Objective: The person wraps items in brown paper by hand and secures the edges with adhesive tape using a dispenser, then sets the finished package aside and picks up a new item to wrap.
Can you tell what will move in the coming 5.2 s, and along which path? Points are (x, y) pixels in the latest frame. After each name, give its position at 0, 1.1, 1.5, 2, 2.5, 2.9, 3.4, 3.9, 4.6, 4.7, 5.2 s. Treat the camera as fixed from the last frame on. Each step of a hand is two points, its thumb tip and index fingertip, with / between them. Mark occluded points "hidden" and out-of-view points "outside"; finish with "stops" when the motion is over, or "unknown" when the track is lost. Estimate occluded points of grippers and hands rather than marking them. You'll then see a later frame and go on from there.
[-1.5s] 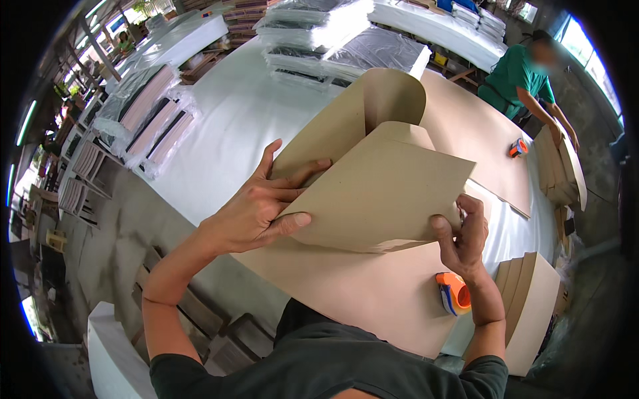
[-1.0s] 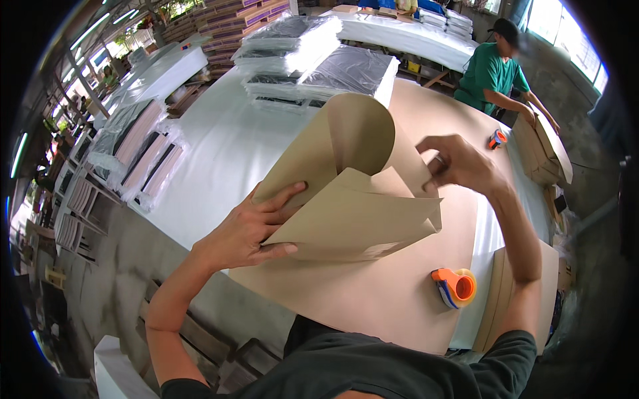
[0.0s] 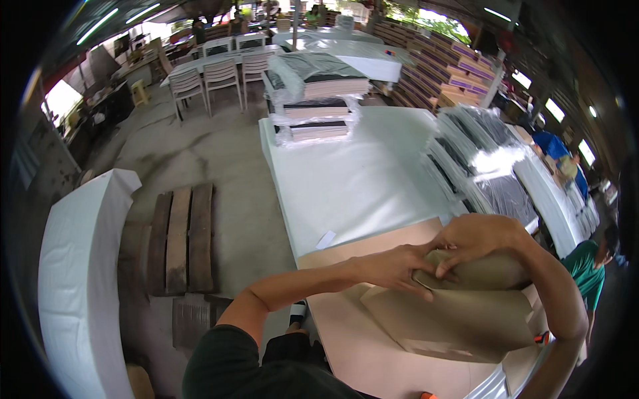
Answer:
brown paper-wrapped package: (454, 304) (449, 312) (448, 305) (462, 301) (468, 302) (477, 303) (469, 293) (456, 297) stops
left hand: (429, 303)/(454, 282) (436, 280)/(445, 271) (437, 277)/(454, 261) (440, 278)/(456, 259) (439, 274)/(451, 252) (441, 277)/(451, 251) (428, 279)/(443, 216) (411, 291)/(447, 248) (416, 295)/(447, 248) (419, 294)/(448, 249) (418, 294)/(447, 244)
right hand: (442, 280)/(429, 255) (449, 293)/(446, 286) (507, 299)/(501, 284) (495, 351)/(508, 354) (588, 259)/(589, 252) (499, 337)/(516, 315) (550, 350)/(547, 332) (443, 345)/(441, 338) (449, 338)/(448, 330) stops

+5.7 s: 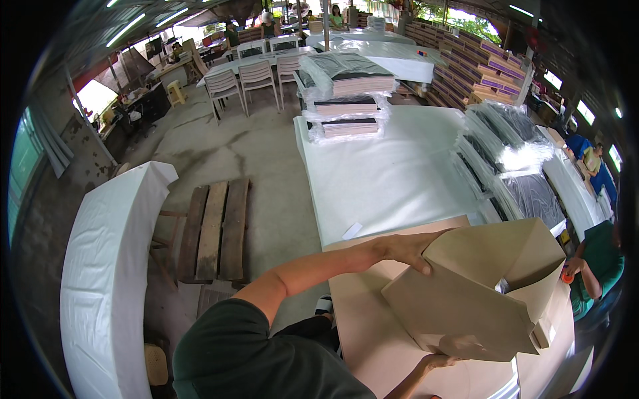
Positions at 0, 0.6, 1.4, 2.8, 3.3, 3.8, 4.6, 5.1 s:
brown paper-wrapped package: (473, 295) (472, 295) (422, 280) (418, 321) stops
right hand: (466, 345)/(467, 336) (465, 348)/(466, 339) (503, 261)/(498, 274) (381, 339)/(410, 332) (386, 347)/(412, 339) (395, 366)/(423, 357) (357, 361)/(380, 357) (373, 367)/(383, 358)

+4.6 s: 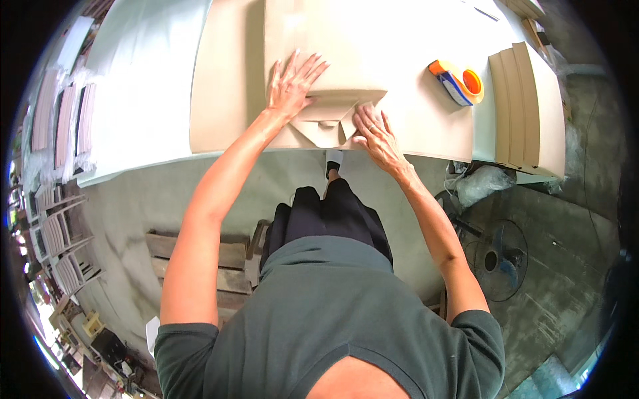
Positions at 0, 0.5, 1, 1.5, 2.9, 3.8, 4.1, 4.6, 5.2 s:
brown paper-wrapped package: (326, 62) (326, 62) (325, 60) (325, 59) (321, 53) (323, 38) (324, 34) (319, 30) (328, 29)
right hand: (350, 141)/(353, 113) (365, 124)/(356, 109) (364, 137)/(353, 120) (337, 129)/(329, 109) (347, 113)/(342, 107) (339, 89)/(341, 79) (339, 77)/(338, 56) (347, 94)/(323, 68) (334, 90)/(315, 64)

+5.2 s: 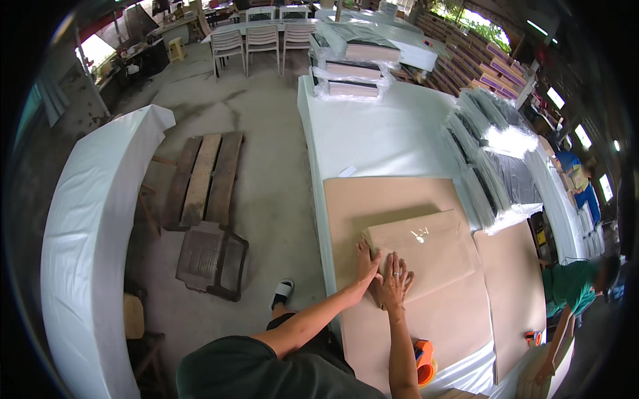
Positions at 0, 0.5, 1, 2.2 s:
right hand: (374, 275)/(391, 256) (380, 260)/(385, 247) (390, 269)/(396, 257) (397, 359)/(427, 350)

